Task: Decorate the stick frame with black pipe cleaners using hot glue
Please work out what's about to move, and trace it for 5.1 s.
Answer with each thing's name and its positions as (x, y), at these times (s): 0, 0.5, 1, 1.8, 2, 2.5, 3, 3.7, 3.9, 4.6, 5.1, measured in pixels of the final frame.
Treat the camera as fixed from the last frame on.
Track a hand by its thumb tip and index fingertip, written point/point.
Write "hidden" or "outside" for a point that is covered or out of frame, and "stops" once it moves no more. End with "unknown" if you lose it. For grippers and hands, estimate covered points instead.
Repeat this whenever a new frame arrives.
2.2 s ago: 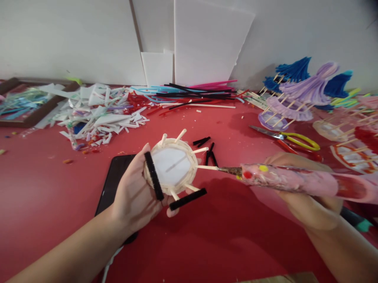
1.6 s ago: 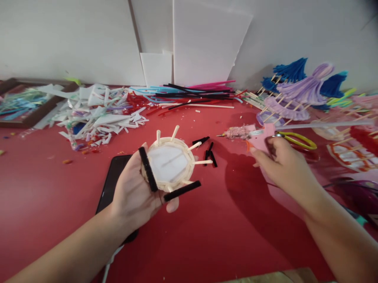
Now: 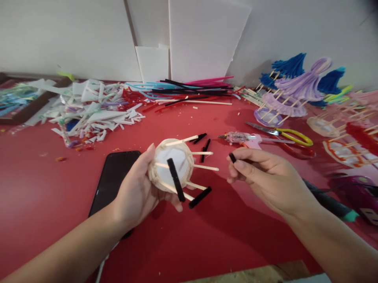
round wooden stick frame with white base: (174, 167) (179, 171) (180, 172) (181, 173) (181, 173) (182, 174) (182, 174) (182, 175) (182, 175) (180, 173) (177, 173)
short black pipe cleaner piece: (233, 158) (237, 168) (226, 172) (223, 174) (223, 175) (222, 177) (222, 178) (223, 179) (223, 180) (221, 173) (221, 175)
left hand: (159, 149)/(189, 162) (166, 148)/(193, 160) (169, 150)/(194, 165) (170, 152)/(196, 165) (170, 151)/(197, 164) (172, 151)/(197, 165) (173, 151)/(197, 165) (174, 151)/(198, 164) (175, 152)/(200, 165) (171, 148)/(194, 161) (164, 151)/(195, 169)
right hand: (235, 163)/(230, 157) (234, 165)/(236, 168) (224, 170)/(230, 179) (221, 172)/(229, 183) (220, 173)/(228, 183) (218, 173)/(228, 183) (218, 175)/(228, 185) (220, 177)/(229, 188) (219, 177)/(229, 186) (221, 173)/(223, 173) (222, 193)/(221, 155)

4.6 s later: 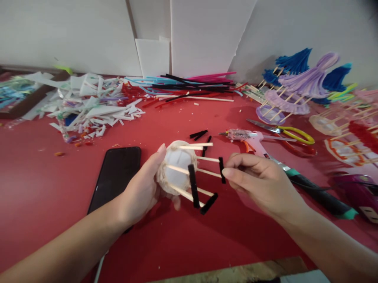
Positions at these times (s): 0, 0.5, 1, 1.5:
short black pipe cleaner piece: (222, 170) (221, 172) (223, 176) (214, 172)
left hand: (171, 144)/(195, 157) (164, 147)/(195, 165) (167, 146)/(191, 169) (161, 139)/(185, 141)
right hand: (221, 169)/(223, 170) (222, 189)/(222, 151) (221, 192)/(217, 160) (249, 150)/(256, 161)

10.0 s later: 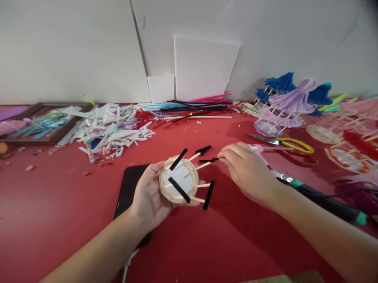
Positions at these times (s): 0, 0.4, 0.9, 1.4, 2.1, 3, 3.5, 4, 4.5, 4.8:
round wooden stick frame with white base: (179, 181) (182, 179) (192, 191) stops
short black pipe cleaner piece: (209, 195) (213, 199) (224, 219) (225, 222) (225, 223) (226, 225) stops
short black pipe cleaner piece: (214, 160) (248, 153) (233, 174) (229, 180) (229, 182) stops
left hand: (167, 164)/(183, 161) (172, 165)/(187, 161) (186, 173)/(202, 172) (189, 176)/(206, 176) (189, 173)/(205, 175) (188, 169)/(207, 176) (186, 168)/(208, 175) (186, 167)/(207, 174) stops
right hand: (224, 159)/(219, 161) (245, 155)/(245, 154) (229, 173)/(236, 178) (225, 179)/(233, 184) (226, 179)/(232, 187) (227, 181)/(234, 187) (226, 181)/(230, 186) (227, 178)/(231, 187) stops

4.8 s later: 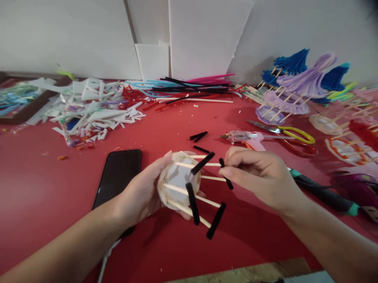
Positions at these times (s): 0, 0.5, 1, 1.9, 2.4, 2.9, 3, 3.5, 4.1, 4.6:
round wooden stick frame with white base: (181, 182) (174, 175) (174, 175) (174, 176) (175, 178) (179, 181) (179, 182) (181, 181) stops
short black pipe cleaner piece: (216, 221) (208, 201) (207, 204) (208, 205) (209, 209) (214, 218) (216, 219) (212, 220) (204, 217) (201, 210)
short black pipe cleaner piece: (226, 174) (216, 155) (217, 157) (217, 158) (219, 162) (224, 169) (225, 170) (229, 178) (222, 191) (224, 201)
left hand: (176, 153)/(199, 158) (165, 148)/(190, 148) (167, 147)/(195, 149) (166, 147)/(193, 147) (167, 149)/(195, 157) (172, 150)/(199, 164) (174, 150)/(201, 163) (172, 160)/(194, 150) (163, 169)/(196, 152) (159, 180)/(197, 155)
right hand: (220, 168)/(227, 178) (228, 171)/(222, 160) (224, 172)/(222, 170) (223, 175)/(222, 173) (222, 181)/(225, 172) (236, 187)/(229, 164) (236, 179)/(228, 165) (232, 180)/(234, 182) (225, 190)/(228, 196) (227, 198)/(232, 201)

